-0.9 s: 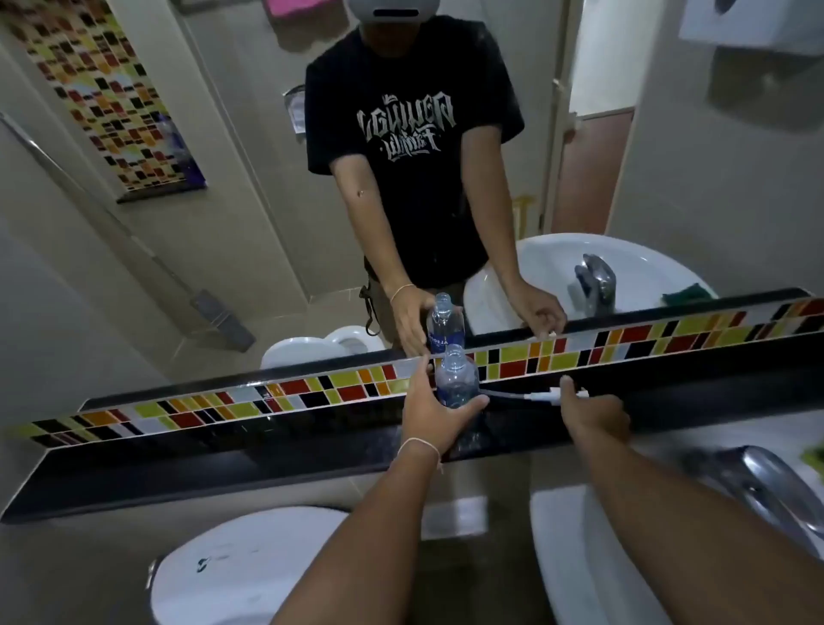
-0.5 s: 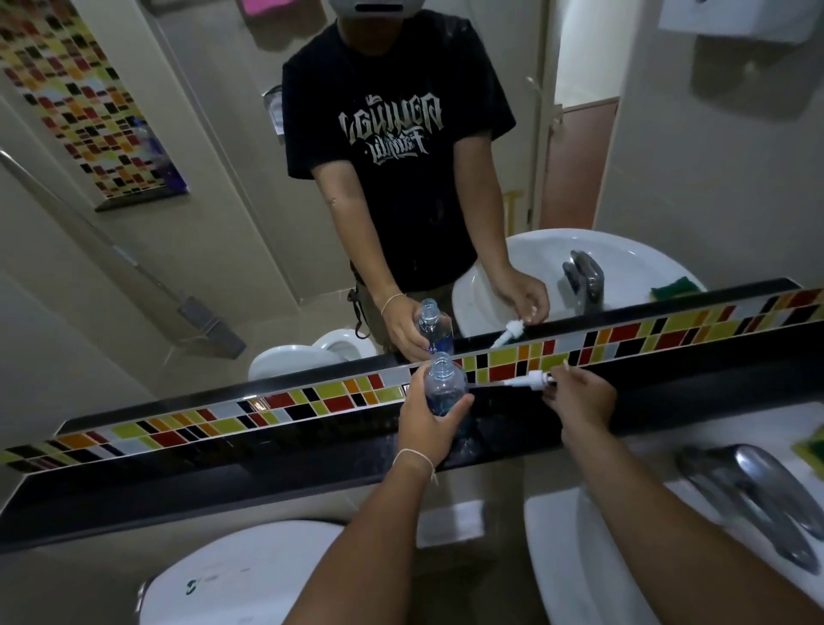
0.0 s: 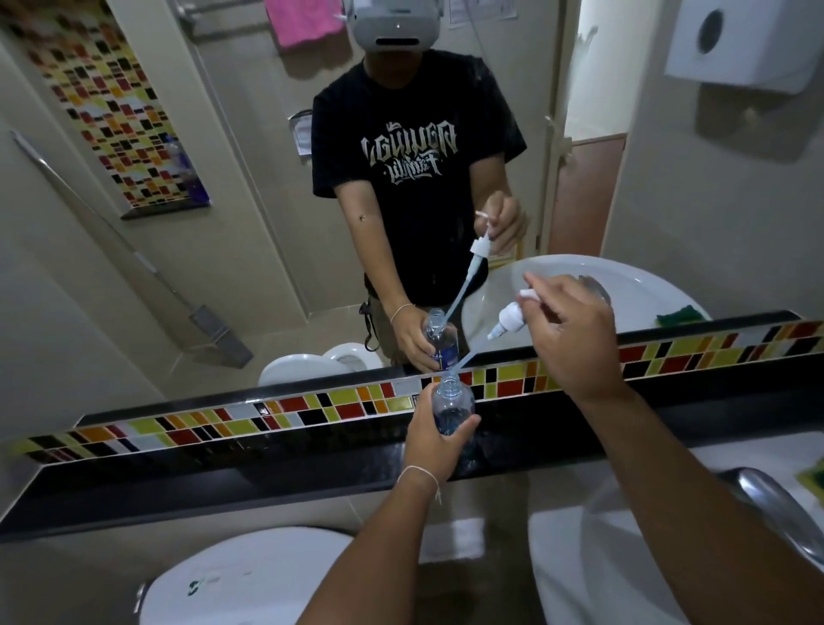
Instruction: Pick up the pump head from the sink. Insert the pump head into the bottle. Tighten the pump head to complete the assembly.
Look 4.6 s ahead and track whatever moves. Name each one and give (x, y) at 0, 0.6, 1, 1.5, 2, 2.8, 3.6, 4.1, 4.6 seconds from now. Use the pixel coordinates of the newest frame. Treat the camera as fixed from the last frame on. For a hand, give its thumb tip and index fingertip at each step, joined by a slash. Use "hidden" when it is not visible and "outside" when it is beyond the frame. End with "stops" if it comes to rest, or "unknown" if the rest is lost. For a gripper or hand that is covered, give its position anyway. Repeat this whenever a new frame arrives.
white pump head with dip tube: (507, 321) (501, 314) (481, 304) (485, 293) (508, 295) (445, 374) (444, 375) (439, 379) (435, 381)
left hand: (481, 419)/(444, 383) (478, 420)/(438, 385) (478, 421)/(440, 383) (478, 422)/(437, 382) (481, 420)/(440, 382) (470, 436)/(445, 397) (460, 443)/(444, 402) (453, 448)/(441, 401) (448, 451)/(437, 404)
right hand: (532, 294)/(536, 269) (518, 281)/(516, 250) (494, 271)/(490, 244) (501, 262)/(496, 233) (528, 266)/(525, 237) (441, 372)/(429, 328) (436, 383)/(438, 363) (433, 391)/(433, 368) (431, 391)/(437, 376)

